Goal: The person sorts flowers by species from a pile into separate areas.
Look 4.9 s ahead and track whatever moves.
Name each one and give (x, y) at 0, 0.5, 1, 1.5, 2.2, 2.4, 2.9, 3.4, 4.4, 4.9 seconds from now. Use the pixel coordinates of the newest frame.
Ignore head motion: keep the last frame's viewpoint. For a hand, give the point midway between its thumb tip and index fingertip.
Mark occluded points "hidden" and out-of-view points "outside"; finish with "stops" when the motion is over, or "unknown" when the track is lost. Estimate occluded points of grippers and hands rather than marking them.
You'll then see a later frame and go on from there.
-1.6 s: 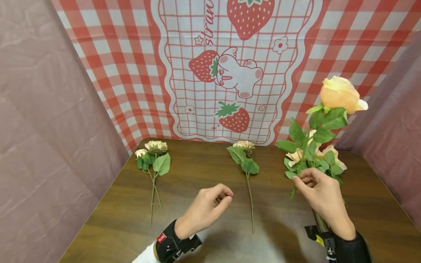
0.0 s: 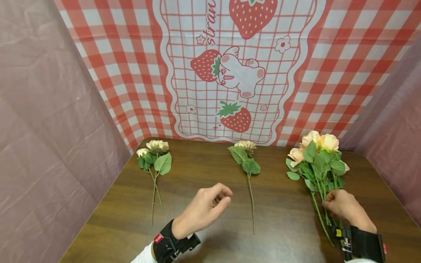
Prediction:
cream daisy with broad leaves: (159, 167) (159, 167) (159, 167) (159, 167) (159, 169) (159, 171) (173, 164) (176, 174) (174, 174) (173, 168)
small cream rose: (151, 173) (151, 173) (151, 173) (151, 173) (151, 173) (150, 175) (167, 167) (168, 175) stops
left hand: (235, 197) (232, 195) (207, 190) (168, 193) (165, 202) (166, 202) (170, 201) (171, 206) (161, 202) (164, 199)
right hand: (327, 204) (327, 205) (328, 204) (328, 197) (307, 185) (303, 184) (303, 183) (302, 185) (297, 187) (296, 188)

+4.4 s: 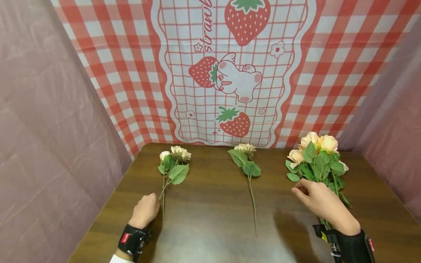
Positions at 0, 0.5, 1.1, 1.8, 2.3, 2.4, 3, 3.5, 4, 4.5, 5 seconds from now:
cream daisy with broad leaves: (172, 177) (169, 170) (168, 163) (207, 156) (229, 157) (231, 155) (230, 156) (240, 161) (240, 163) (241, 164) (243, 173)
left hand: (161, 203) (163, 201) (169, 198) (205, 195) (235, 200) (238, 201) (239, 204) (242, 203) (243, 201) (238, 201) (226, 203)
right hand: (294, 191) (293, 192) (287, 192) (268, 200) (243, 205) (240, 206) (236, 213) (238, 210) (238, 207) (244, 204) (248, 210)

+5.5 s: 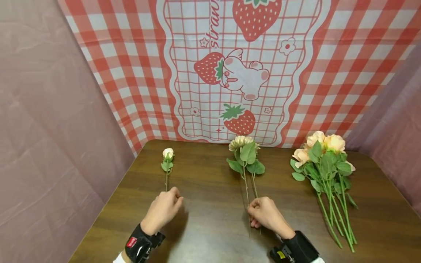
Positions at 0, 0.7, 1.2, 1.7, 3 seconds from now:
cream daisy with broad leaves: (245, 172) (237, 174) (234, 176) (232, 177) (232, 179)
small cream rose: (167, 175) (167, 175) (167, 173) (183, 161) hidden
left hand: (187, 198) (172, 201) (167, 203) (185, 198) unknown

